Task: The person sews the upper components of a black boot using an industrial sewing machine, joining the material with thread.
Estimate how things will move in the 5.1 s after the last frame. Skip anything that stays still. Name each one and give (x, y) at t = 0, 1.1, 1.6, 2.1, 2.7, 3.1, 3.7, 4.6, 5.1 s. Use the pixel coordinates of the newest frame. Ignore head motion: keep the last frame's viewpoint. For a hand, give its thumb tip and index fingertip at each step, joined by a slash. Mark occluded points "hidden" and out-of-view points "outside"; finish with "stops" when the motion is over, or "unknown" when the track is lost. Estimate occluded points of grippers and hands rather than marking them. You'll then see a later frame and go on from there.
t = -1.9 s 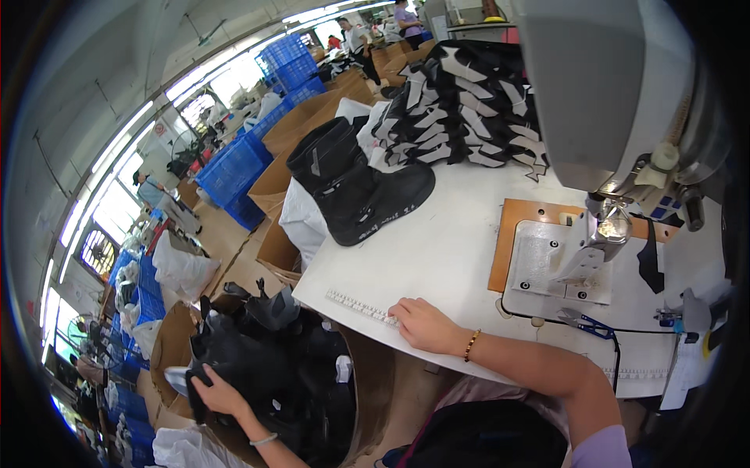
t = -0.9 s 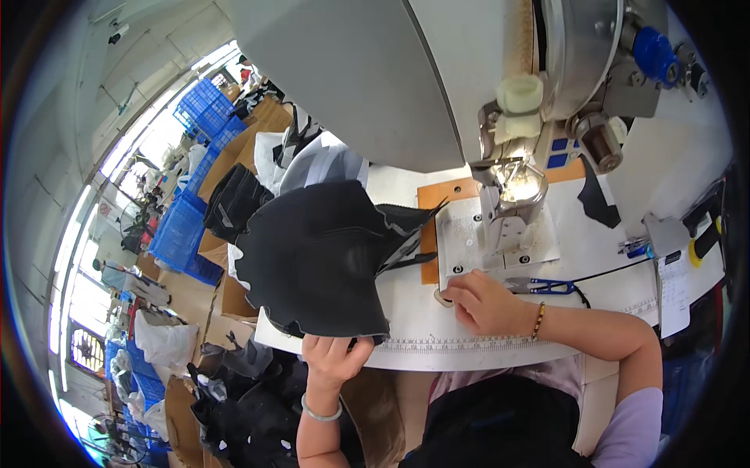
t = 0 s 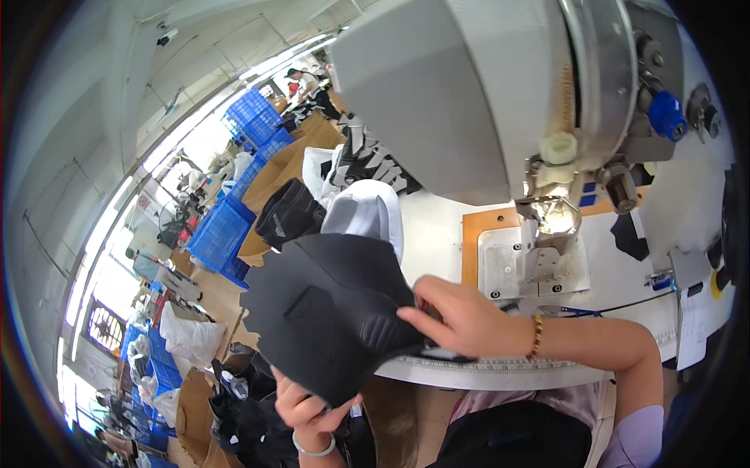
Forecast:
black boot upper: (334, 307) (468, 385) (480, 381) (470, 370) (501, 309) (499, 327) (475, 348) (491, 376) (487, 340)
left hand: (363, 394)/(336, 391) (486, 357)/(498, 341) (501, 349)/(504, 323) (473, 331)/(469, 321) (515, 232)/(502, 225) (491, 266)/(485, 248) (497, 296)/(498, 280) (462, 333)/(463, 325) (492, 273)/(482, 264)
right hand: (407, 319)/(429, 309) (501, 376)/(531, 368) (513, 373)/(539, 369) (505, 367)/(531, 360) (539, 282)/(569, 290) (532, 306)/(535, 300) (508, 316)/(500, 312) (508, 351)/(490, 333) (528, 333)/(532, 334)

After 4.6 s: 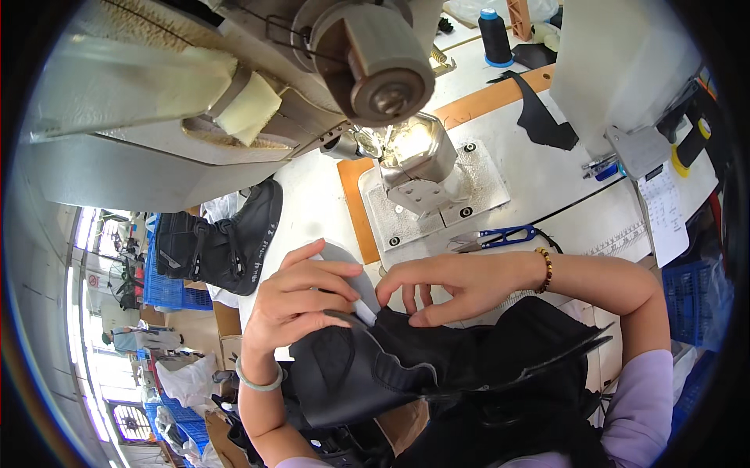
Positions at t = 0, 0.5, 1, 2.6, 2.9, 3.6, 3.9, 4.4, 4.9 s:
black boot upper: (404, 357) (385, 316) (387, 264) (383, 249) (386, 251) (385, 254) (388, 253) (392, 260) (438, 222)
left hand: (346, 322)/(347, 310) (363, 236)/(353, 226) (353, 156)/(354, 130) (318, 159)/(315, 122) (320, 163)/(311, 124) (320, 155)/(319, 110) (319, 157)/(320, 127) (310, 167)/(305, 153) (297, 162)/(302, 147)
right hand: (418, 321)/(389, 305) (428, 300)/(439, 295) (468, 181)/(466, 206) (518, 128)/(505, 113) unknown

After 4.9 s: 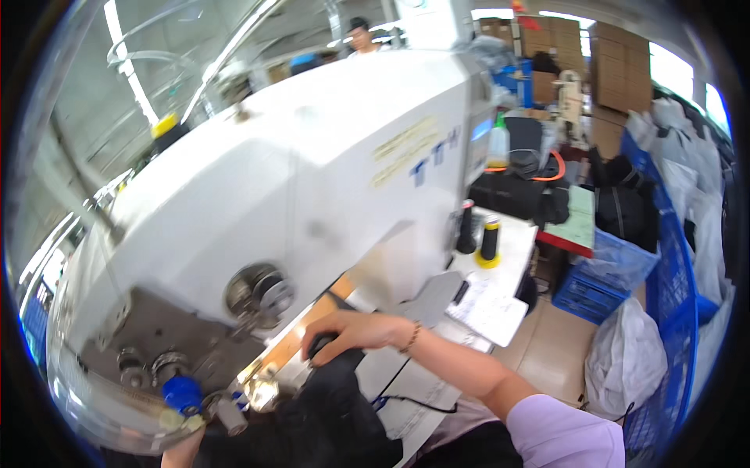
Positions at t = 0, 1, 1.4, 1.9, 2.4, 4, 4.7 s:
black boot upper: (311, 424) (301, 420) (296, 426) (296, 421) (302, 443) (276, 459) (258, 456)
left hand: (196, 402)/(195, 389) (222, 403)/(215, 384) (221, 397)/(218, 385) (223, 396)/(220, 385) (218, 407)/(211, 388) outside (364, 431)/(317, 422)

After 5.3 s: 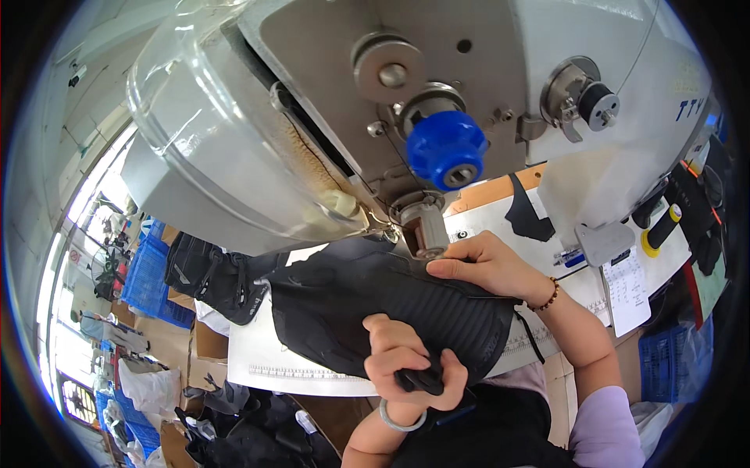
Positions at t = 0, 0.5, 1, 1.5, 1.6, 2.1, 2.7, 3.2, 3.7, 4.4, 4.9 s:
black boot upper: (381, 302) (381, 305) (393, 314) (388, 311) (385, 312) (381, 308) (376, 298) (383, 290) (361, 294) (378, 284) (380, 285)
left hand: (448, 346)/(412, 356) (423, 358)/(379, 356) (371, 356)/(333, 328) (335, 337)/(309, 309) (333, 336)/(308, 308) (312, 314)/(298, 278) (304, 278)/(303, 252) (343, 257)/(324, 245) (333, 262)/(320, 244) stops
right hand: (432, 269)/(466, 279) (430, 269)/(453, 291) (422, 269)/(434, 295) (415, 275)/(432, 295) (414, 276)/(432, 295) (417, 280)/(430, 293) (419, 276)/(424, 287) (429, 267)/(441, 284) unknown

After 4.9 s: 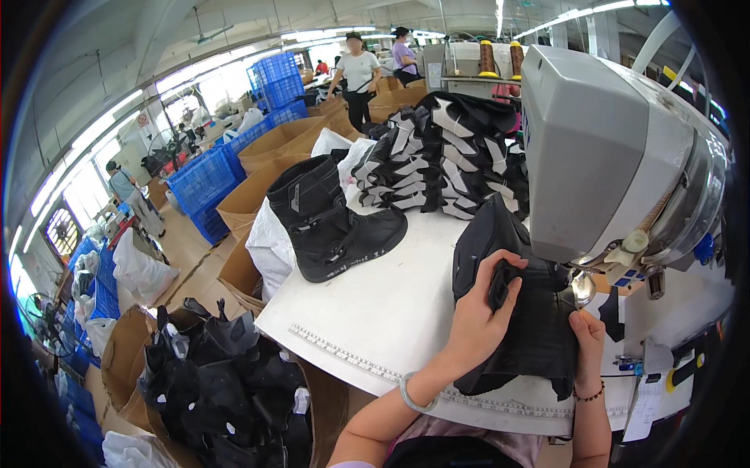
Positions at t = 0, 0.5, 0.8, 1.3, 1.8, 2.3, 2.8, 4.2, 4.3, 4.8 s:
black boot upper: (527, 314) (530, 312) (532, 313) (531, 312) (531, 313) (506, 303) (507, 302) (504, 300) (502, 303) (535, 329)
left hand: (518, 280)/(513, 258) (523, 282)/(520, 262) (522, 281)/(516, 257) (522, 283)/(514, 259) (525, 290)/(517, 260) (283, 314)/(270, 308) (237, 354)/(241, 348) (547, 305)/(536, 264) (541, 305)/(537, 262) (538, 285)/(534, 257)

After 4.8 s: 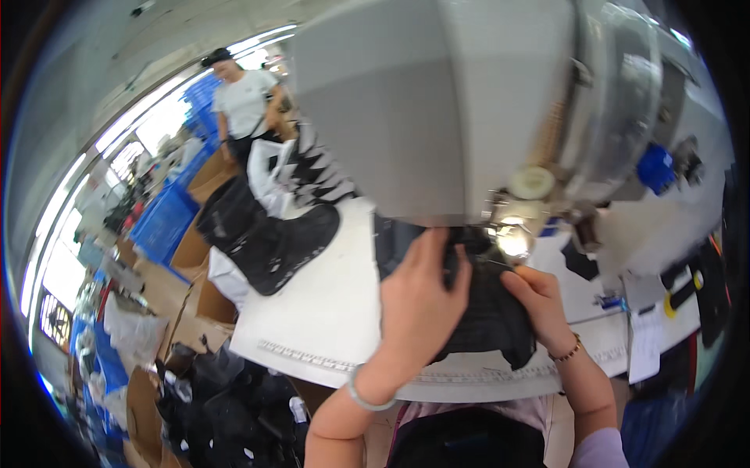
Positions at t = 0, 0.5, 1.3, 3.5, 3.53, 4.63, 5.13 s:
black boot upper: (475, 298) (475, 300) (455, 296) (456, 267) stops
left hand: (459, 252)/(446, 223) (434, 246)/(432, 228) (381, 224)/(391, 231) (444, 198)/(442, 186) (447, 198)/(445, 186) (457, 207)/(453, 189) (458, 212)/(454, 190)
right hand: (505, 277)/(511, 299) (503, 278)/(503, 301) (496, 282)/(498, 306) (514, 281)/(501, 271) (515, 281)/(502, 270) (533, 305)/(514, 279) (530, 300)/(516, 275)

